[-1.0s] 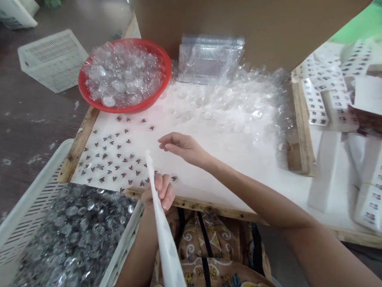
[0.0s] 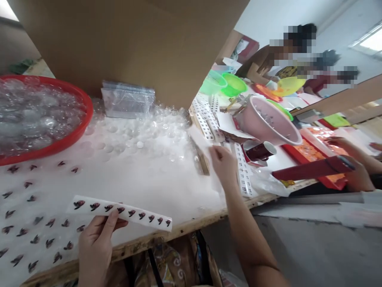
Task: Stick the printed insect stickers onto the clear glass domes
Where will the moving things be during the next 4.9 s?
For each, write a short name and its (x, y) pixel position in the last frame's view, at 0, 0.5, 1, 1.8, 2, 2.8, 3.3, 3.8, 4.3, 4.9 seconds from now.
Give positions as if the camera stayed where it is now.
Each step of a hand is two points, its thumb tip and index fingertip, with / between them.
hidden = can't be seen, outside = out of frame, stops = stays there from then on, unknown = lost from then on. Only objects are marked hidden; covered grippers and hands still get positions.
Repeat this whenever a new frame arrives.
white strip of insect stickers: (122, 211) (123, 212) (97, 210) (92, 216) (92, 216) (94, 215) (93, 216) (96, 215) (95, 215) (100, 214)
empty white backing strip: (204, 145) (220, 161) (221, 171) stops
clear glass dome: hidden hidden hidden hidden hidden (167, 170) (150, 178) (126, 191) stops
left hand: (117, 211)/(117, 210) (117, 211)/(115, 211) (108, 206)/(104, 207) (118, 205)/(116, 203) (118, 206)/(114, 205) (120, 206)/(119, 205) (121, 206)/(120, 203) (122, 207)/(122, 203) (121, 208)/(122, 204) (124, 208)/(125, 206)
right hand: (211, 147)/(208, 150) (217, 160)/(222, 156) (143, 207)/(139, 202) (147, 197)/(142, 198) (157, 182)/(155, 185) (166, 170)/(165, 170) (140, 198)/(137, 198) (156, 166)/(157, 168) (151, 171)/(149, 174) (151, 181)/(151, 183)

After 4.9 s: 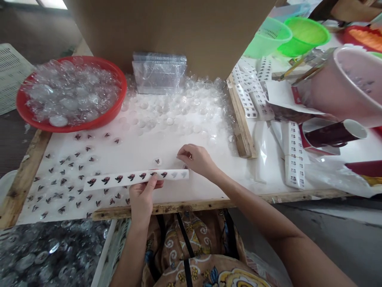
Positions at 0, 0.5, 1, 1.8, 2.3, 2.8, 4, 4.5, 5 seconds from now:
white strip of insect stickers: (137, 177) (133, 178) (137, 176) (138, 175) (136, 175) (138, 175) (97, 222) (115, 193) (128, 181)
left hand: (156, 175)/(157, 175) (152, 173)/(155, 172) (153, 173)/(156, 176) (152, 173)/(158, 172) (143, 171)/(153, 171) (144, 172)/(152, 169) (102, 217)/(115, 204) (121, 189)/(132, 184) (134, 177)/(144, 174)
right hand: (180, 156)/(180, 158) (164, 170)/(162, 174) (180, 135)/(181, 137) (159, 169)/(156, 168) (153, 164)/(153, 170) (161, 134)/(161, 134) (74, 206)/(67, 182) (123, 127)/(125, 118) (166, 153)/(162, 148)

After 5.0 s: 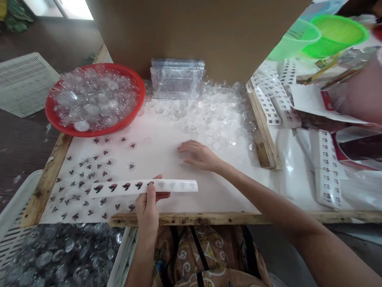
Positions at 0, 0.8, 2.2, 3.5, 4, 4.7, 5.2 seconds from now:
white strip of insect stickers: (146, 187) (165, 184) (166, 182) (170, 184) (173, 187) (177, 192) (177, 191)
left hand: (153, 184)/(161, 181) (165, 183)/(169, 178) (159, 181)/(161, 170) (156, 181)/(164, 173) (156, 182)/(167, 190) (176, 192)/(174, 190) (177, 191)/(174, 188)
right hand: (185, 160)/(180, 153) (181, 185)/(178, 189) (170, 180)/(168, 180) (151, 139)/(151, 138) (159, 177)/(158, 176) (208, 152)/(214, 155) (209, 155)/(210, 156)

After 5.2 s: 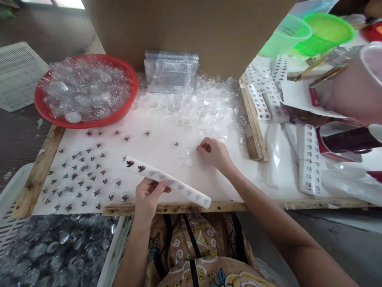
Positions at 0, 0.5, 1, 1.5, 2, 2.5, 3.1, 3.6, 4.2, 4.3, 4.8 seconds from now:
clear glass dome: (199, 151) (200, 169) (193, 162) (193, 162) (193, 162) (193, 162) (193, 162) (193, 162) (193, 162) (193, 162) (178, 148)
clear glass dome: hidden hidden hidden (181, 161) (180, 160) (181, 154) (174, 155) stops
right hand: (201, 148)/(202, 149) (201, 165)/(199, 166) (152, 165)/(150, 171) (183, 159)/(186, 160) (183, 158)/(185, 159) (183, 151)/(185, 152) (187, 144)/(183, 144) (186, 151)/(185, 147) (201, 150)/(203, 150) (204, 150)/(208, 151) (177, 151)/(174, 146)

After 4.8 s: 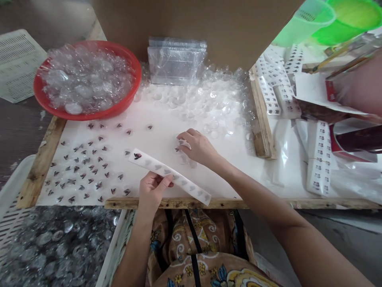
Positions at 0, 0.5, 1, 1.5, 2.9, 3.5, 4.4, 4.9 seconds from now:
white strip of insect stickers: (171, 175) (170, 176) (171, 176) (171, 176) (170, 190) (170, 201) (171, 226) (139, 169)
clear glass dome: (181, 143) (169, 134) stops
left hand: (171, 176)/(170, 176) (172, 176)/(170, 176) (171, 175)/(170, 175) (171, 175)/(170, 175) (162, 184)/(160, 181) (158, 189)/(156, 189) (168, 201)/(167, 202) (165, 171)/(168, 166)
right hand: (180, 146)/(177, 140) (182, 164)/(180, 163) (186, 159)/(184, 156) (196, 159)/(189, 157) (175, 141)/(179, 143) (181, 159)/(179, 161) (171, 169)/(156, 174) (170, 177)/(163, 173)

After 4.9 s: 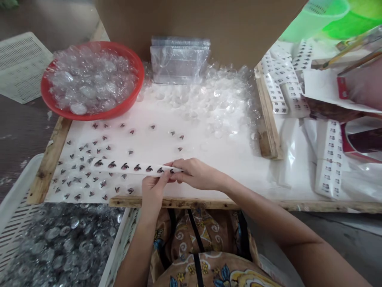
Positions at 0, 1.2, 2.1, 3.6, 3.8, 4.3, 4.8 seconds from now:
white strip of insect stickers: (142, 168) (134, 169) (136, 169) (138, 168) (140, 166) stops
clear glass dome: hidden (206, 149) (203, 150) (190, 146) stops
left hand: (168, 171)/(171, 165) (161, 167)/(161, 163) (162, 167)/(163, 163) (163, 167)/(165, 164) (165, 168)/(168, 166) (158, 167)/(167, 165) (159, 166)/(167, 168)
right hand: (173, 176)/(166, 173) (207, 146)/(210, 146) (206, 145)/(202, 144) (193, 143)/(187, 139) (174, 163)/(169, 158) (199, 155)/(203, 158) (200, 161)/(199, 163)

